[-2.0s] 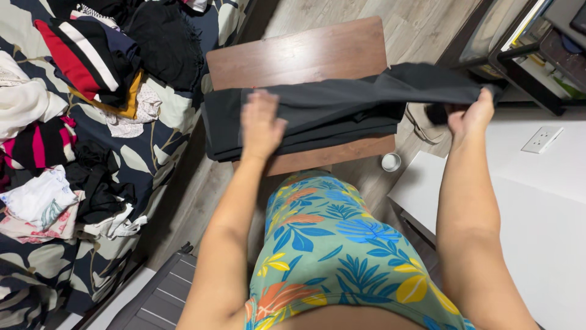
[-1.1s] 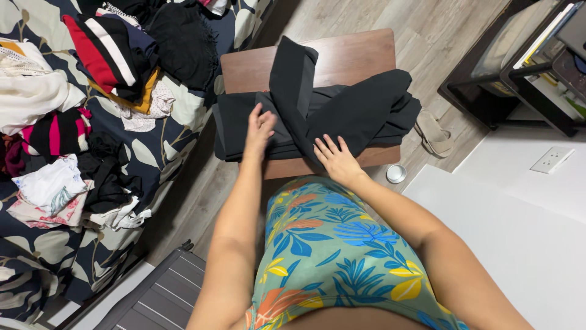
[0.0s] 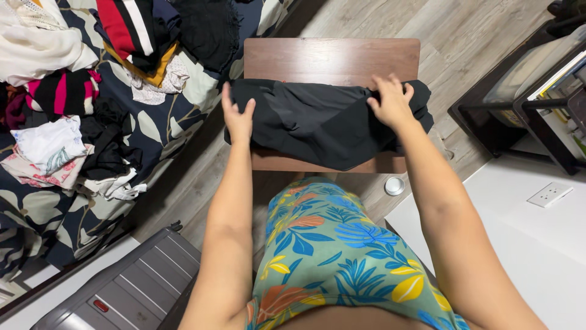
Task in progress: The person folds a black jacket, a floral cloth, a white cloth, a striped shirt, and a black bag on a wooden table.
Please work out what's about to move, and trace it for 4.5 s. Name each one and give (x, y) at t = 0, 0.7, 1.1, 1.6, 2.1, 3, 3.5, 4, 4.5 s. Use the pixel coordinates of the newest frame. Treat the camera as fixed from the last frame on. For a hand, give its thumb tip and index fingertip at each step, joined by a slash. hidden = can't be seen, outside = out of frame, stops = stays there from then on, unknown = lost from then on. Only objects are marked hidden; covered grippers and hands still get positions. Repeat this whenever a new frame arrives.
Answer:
black jacket with orange zippers: (328, 121) (344, 115) (352, 118) (344, 125) (339, 126) (351, 113) (346, 123) (379, 117) (381, 119)
left hand: (252, 100)/(227, 83) (253, 123)/(245, 107) (263, 100)/(252, 96) (277, 114)/(247, 96) (254, 119)/(241, 112) (326, 132)/(309, 105) (327, 144)/(316, 109) (395, 131)/(386, 82) (392, 140)/(410, 125)
right hand: (371, 101)/(374, 82) (463, 116)/(467, 118) (463, 100)/(473, 93) (382, 131)/(398, 107) (360, 132)/(372, 108) (425, 125)/(458, 125) (443, 124)/(430, 121) (516, 148)/(506, 133) (541, 156)/(539, 141)

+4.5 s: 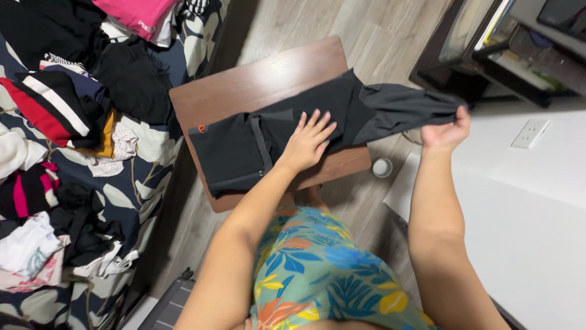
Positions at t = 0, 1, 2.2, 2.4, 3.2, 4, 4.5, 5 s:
black jacket with orange zippers: (307, 124) (278, 133) (278, 128) (279, 128) (278, 134) (280, 136) (281, 139) (279, 143)
left hand: (322, 140)/(332, 121) (295, 123)/(283, 104) (283, 125)/(274, 128) (299, 133)/(287, 122) (266, 121)/(260, 117) (291, 138)/(283, 115) (277, 137)/(269, 119) (273, 159)/(258, 132)
right hand: (461, 107)/(455, 94) (344, 109)/(344, 97) (302, 157)/(302, 132) (296, 147)/(295, 133) (327, 123)/(324, 116) (315, 110)/(312, 91) (339, 110)/(360, 85) (333, 116)/(343, 99)

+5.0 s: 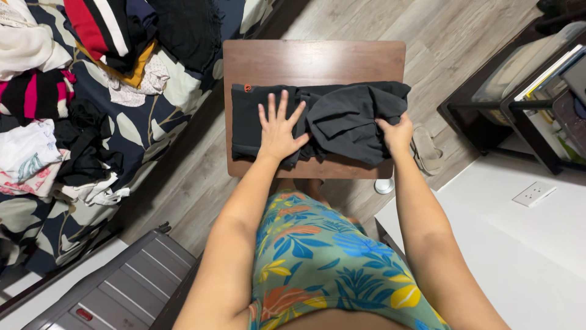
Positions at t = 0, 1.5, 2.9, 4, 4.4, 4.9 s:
black jacket with orange zippers: (319, 124) (323, 118) (293, 117) (286, 135) (297, 136) (298, 129)
left hand: (309, 136)/(307, 104) (325, 111)/(302, 86) (250, 105)/(259, 103) (266, 136)/(258, 140) (264, 129)/(253, 134) (304, 133)/(286, 116)
right hand: (377, 118)/(392, 106) (346, 127)/(343, 109) (274, 118)/(272, 103) (289, 109)/(300, 104) (300, 98)/(310, 97) (297, 119)/(290, 97)

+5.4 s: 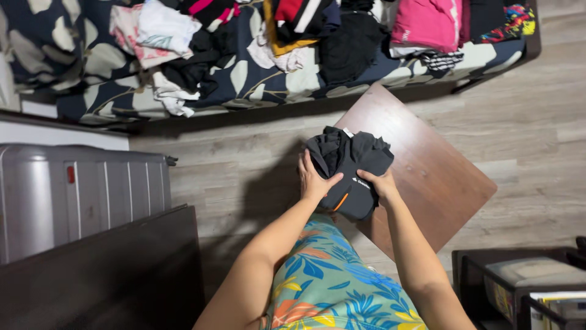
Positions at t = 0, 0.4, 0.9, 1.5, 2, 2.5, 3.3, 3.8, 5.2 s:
black jacket with orange zippers: (350, 172) (306, 161) (227, 85) outside outside outside outside (287, 6) (319, 102)
pink floral cloth: (136, 44) (136, 44) (136, 44) (136, 44) (136, 44) (136, 44) (136, 44) (136, 44) outside
white cloth with purple flowers: (168, 27) (168, 27) (168, 27) (168, 27) (168, 27) (168, 27) (168, 27) (168, 27) outside
clothes stack with red, black and white top: (298, 20) (298, 20) (298, 20) (298, 20) outside outside outside outside outside
left hand: (341, 178)/(309, 150) (296, 166)/(298, 155) (234, 106)/(235, 89) (225, 8)/outside (269, 3)/outside outside outside (284, 24)/(272, 22) (167, 17)/(169, 14)
right hand: (359, 173)/(369, 165) (322, 159)/(320, 155) (252, 89)/(257, 87) (319, 38)/(316, 41) (307, 20)/(302, 20) outside outside (302, 27)/(330, 8) (213, 28)/(219, 21)

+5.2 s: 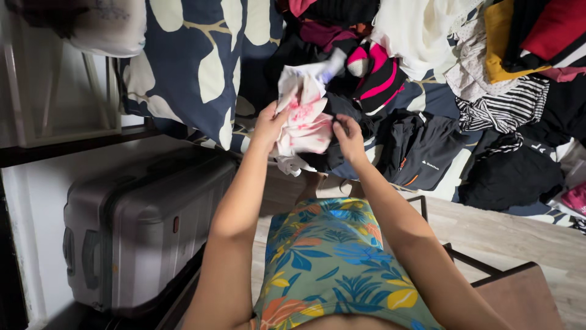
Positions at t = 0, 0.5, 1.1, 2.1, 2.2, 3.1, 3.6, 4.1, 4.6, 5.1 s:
pink floral cloth: (302, 119) (378, 244) outside outside outside outside outside outside outside outside
white cloth with purple flowers: (325, 70) (411, 200) outside outside stops
left hand: (291, 113)/(291, 106) (331, 180)/(336, 167) (430, 290)/(430, 273) (471, 309)/(478, 309) (493, 309)/(497, 309) (430, 310)/(436, 312) (430, 258)/(428, 248) outside outside outside
right hand: (335, 127)/(339, 117) (384, 192)/(362, 169) (477, 325)/(466, 307) outside outside outside (440, 324)/(441, 315) outside outside outside

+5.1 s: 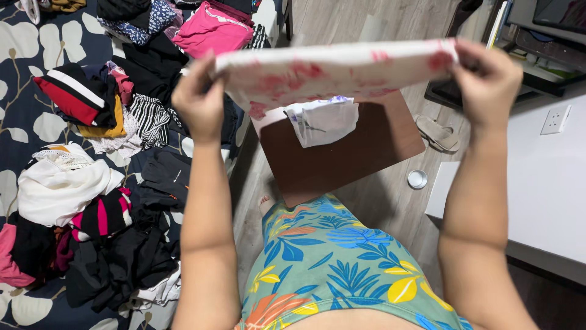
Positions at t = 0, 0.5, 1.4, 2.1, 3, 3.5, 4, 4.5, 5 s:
pink floral cloth: (330, 73) (362, 133) (337, 154) (342, 155) (315, 150) (312, 146) (311, 174) (307, 169) (312, 169)
white cloth with purple flowers: (322, 120) (322, 120) (322, 120) (322, 120) (322, 120) (322, 120) (322, 120) (312, 100) (327, 63)
left hand: (223, 77)/(213, 61) (238, 104)/(233, 99) (274, 182)/(274, 177) (295, 163)/(285, 153) (309, 195)/(310, 196) (315, 198)/(325, 170) (315, 190)/(315, 193) (325, 193)/(326, 169) (335, 116)/(312, 93)
right hand: (455, 66)/(458, 48) (488, 82)/(488, 76) (404, 171)/(405, 166) (333, 147)/(328, 125) (332, 198)/(318, 182) (326, 182)/(325, 185) (339, 160)/(343, 152) (346, 123)/(356, 113) (377, 92)/(376, 84)

